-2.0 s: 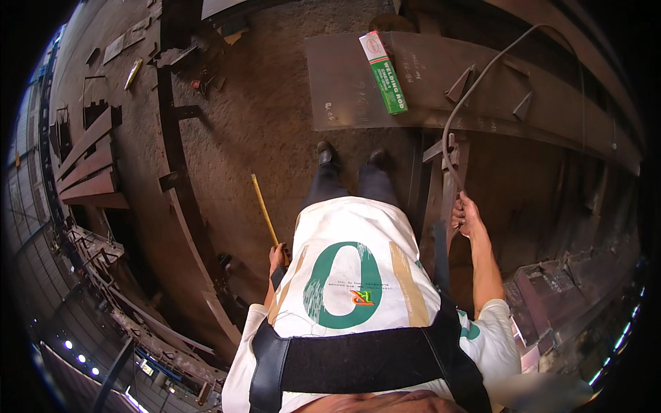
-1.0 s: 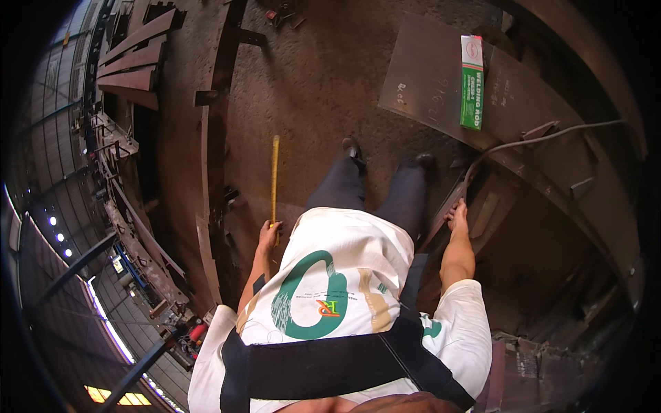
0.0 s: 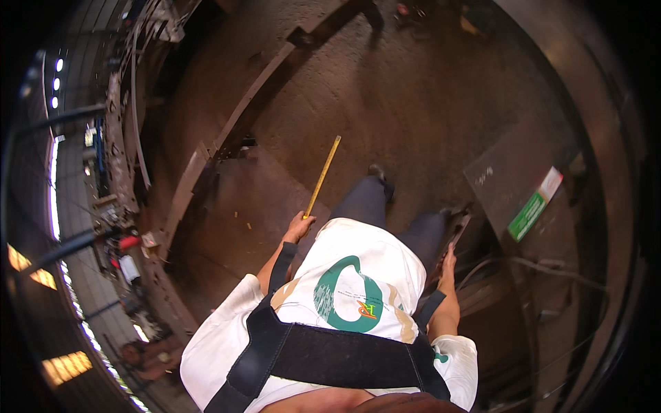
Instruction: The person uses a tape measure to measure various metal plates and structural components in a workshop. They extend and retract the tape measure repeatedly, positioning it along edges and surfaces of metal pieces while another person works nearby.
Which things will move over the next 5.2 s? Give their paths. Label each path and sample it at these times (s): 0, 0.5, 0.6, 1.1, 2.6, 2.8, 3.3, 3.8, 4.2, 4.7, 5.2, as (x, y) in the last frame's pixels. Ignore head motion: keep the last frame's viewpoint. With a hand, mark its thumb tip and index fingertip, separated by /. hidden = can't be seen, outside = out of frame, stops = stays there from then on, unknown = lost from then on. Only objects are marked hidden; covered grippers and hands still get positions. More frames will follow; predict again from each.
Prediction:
yellow tape measure: (305, 219) (306, 226) (306, 231) (313, 208) (414, 126) (404, 116) (393, 90) (431, 110) (484, 153) (500, 192) (520, 255)
F-shaped steel bar: (451, 243) (396, 169) (370, 151) (230, 53) hidden hidden hidden hidden hidden hidden hidden
left hand: (314, 216)/(309, 217) (304, 218)/(307, 223) (304, 220)/(306, 225) (310, 208)/(316, 211) (413, 133)/(420, 127) (404, 124)/(414, 120) (394, 100)/(401, 95) (425, 122)/(430, 118) (481, 165)/(484, 160) (492, 209)/(492, 202) (524, 265)/(523, 259)
right hand: (451, 242)/(443, 254) (422, 177)/(429, 189) (406, 160)/(416, 170) (278, 52)/(297, 46) (298, 131)/(300, 130) (291, 156)/(294, 154) (305, 184)/(306, 182) (328, 192)/(329, 189) (351, 211)/(352, 205) (367, 222)/(367, 213) (396, 338)/(399, 329)

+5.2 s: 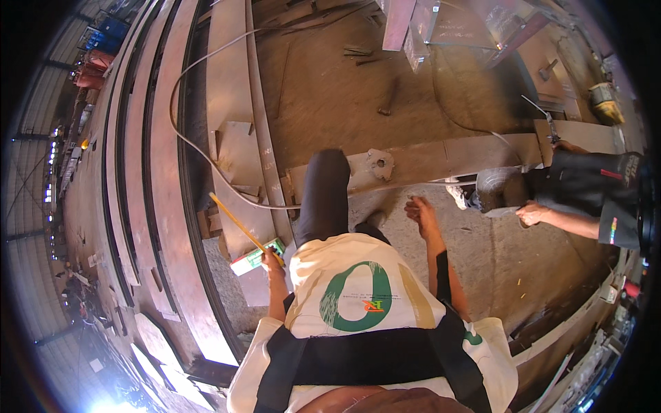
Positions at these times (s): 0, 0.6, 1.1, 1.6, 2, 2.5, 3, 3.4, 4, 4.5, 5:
yellow tape measure: (273, 256) (274, 110) (278, 85) (303, 65) (328, 65) (330, 52) (330, 53) (333, 56) (332, 59) (333, 61) (316, 38)
steel hammer: (388, 98) (388, 98) (388, 98) (388, 98) (388, 98) (387, 101) (377, 130) (359, 139) (351, 121) (361, 101) (383, 54)
left hand: (267, 246)/(269, 248) (274, 97)/(274, 101) (285, 80)/(283, 82) (305, 71)/(303, 69) (328, 71)/(333, 64) (329, 58)/(335, 53) (328, 59)/(334, 55) (332, 62)/(338, 58) (332, 65)/(337, 61) (331, 67)/(335, 62) (317, 44)/(319, 39)
right hand: (413, 200)/(410, 199) (431, 131)/(430, 131) (450, 78)/(451, 86) (381, 139)/(380, 141) (364, 123)/(366, 127) (376, 109)/(384, 107) (357, 127)/(363, 127) (365, 144)/(373, 143) (344, 122)/(344, 127) (345, 105)/(343, 113) (376, 51)/(377, 60)

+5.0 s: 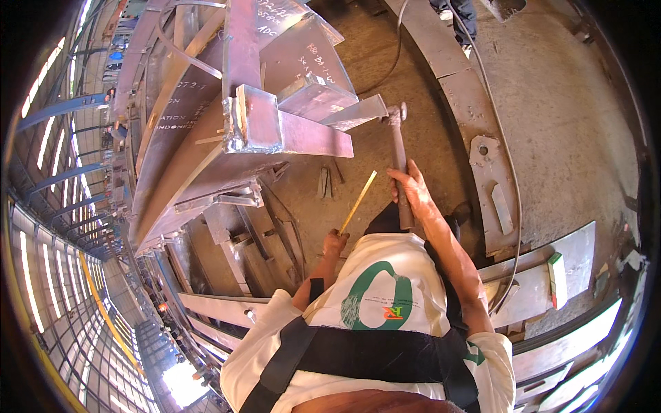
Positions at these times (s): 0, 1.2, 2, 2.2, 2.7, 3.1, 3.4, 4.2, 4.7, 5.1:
yellow tape measure: (339, 236) (345, 261) (334, 266) (341, 260) (334, 258) (338, 263) (353, 257) (429, 185) (439, 141) (418, 136)
steel hammer: (400, 160) (483, 207) (436, 192) (541, 232) (605, 224) (477, 203) (517, 197) (503, 211) hidden hidden
left hand: (348, 236)/(337, 233) (356, 259)/(346, 255) (344, 267)/(335, 263) (350, 262)/(340, 258) (343, 259)/(335, 253) (348, 263)/(338, 258) (364, 256)/(353, 251) (439, 176)/(441, 179) (449, 137)/(446, 139) (420, 128)/(418, 134)
right hand: (393, 170)/(397, 167) (481, 224)/(484, 227) (442, 206)/(442, 210) (533, 257)/(531, 261) (572, 187)/(568, 188) (470, 224)/(471, 224) (511, 214)/(521, 209) (517, 198)/(517, 198) (483, 82)/(479, 84) (395, 38)/(397, 42)

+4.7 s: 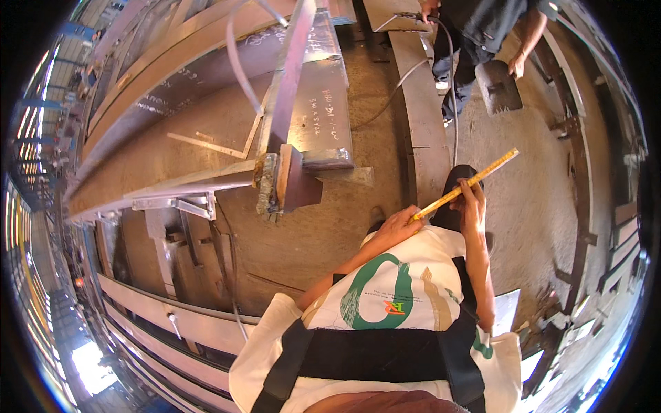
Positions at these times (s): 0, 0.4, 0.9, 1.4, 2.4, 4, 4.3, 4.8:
yellow tape measure: (412, 220) (395, 210) (384, 232) (367, 219) (362, 223) (355, 226) (356, 228) (421, 216)
left hand: (423, 221)/(418, 218) (399, 203)/(393, 204) (381, 224)/(375, 232) (361, 208)/(352, 218) (358, 211)/(354, 220) (348, 211)/(347, 219) (349, 214)/(345, 219) (412, 203)/(410, 205)
right hand: (465, 182)/(460, 180) (407, 118)/(406, 121) (365, 90)/(363, 95) (338, 86)/(338, 91) (335, 88)/(334, 92) (333, 86)/(333, 89) (334, 88)/(333, 90) (403, 86)/(397, 88)

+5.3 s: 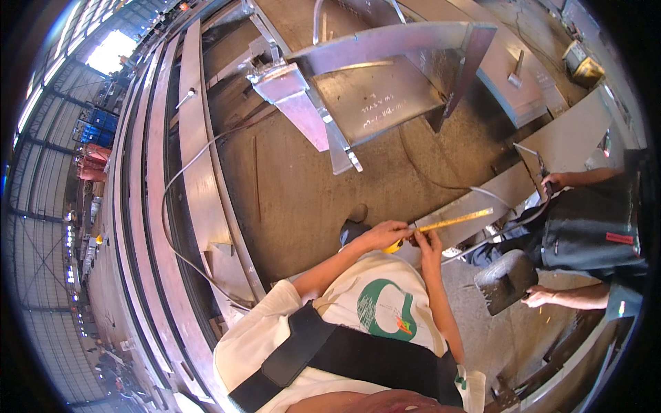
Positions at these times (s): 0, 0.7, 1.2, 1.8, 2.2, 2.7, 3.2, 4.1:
yellow tape measure: (393, 243) (400, 240) (404, 227) (415, 251) (423, 255) (404, 211) (377, 185) (356, 169)
left hand: (411, 232)/(405, 238) (402, 219)/(408, 227) (396, 201)/(399, 203) (387, 251)/(384, 245) (375, 227)/(373, 222) (365, 240)/(363, 232) (361, 245)/(359, 230) (353, 239)/(357, 225)
right hand: (419, 233)/(416, 234) (399, 242)/(409, 222) (403, 229)/(400, 219) (421, 243)/(413, 243) (431, 243)/(423, 243) (409, 208)/(404, 206) (381, 186)/(376, 183) (359, 170)/(352, 167)

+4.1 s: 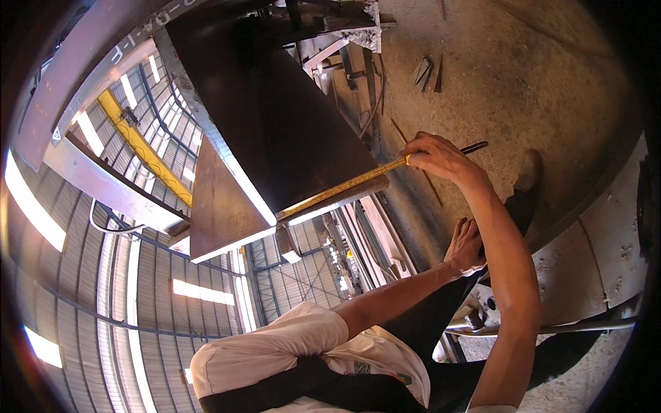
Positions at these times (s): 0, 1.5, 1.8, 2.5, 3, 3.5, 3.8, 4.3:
yellow tape measure: (413, 158) (512, 317) outside hidden hidden hidden hidden hidden
left hand: (488, 255)/(492, 228) (504, 262)/(504, 236) (469, 331)/(478, 305) (352, 343)/(387, 321) (371, 295)/(422, 269) (84, 371)/(87, 376) (218, 405)/(239, 393) outside
right hand: (412, 161)/(409, 155) (507, 319)/(512, 293) outside/(534, 392) unknown

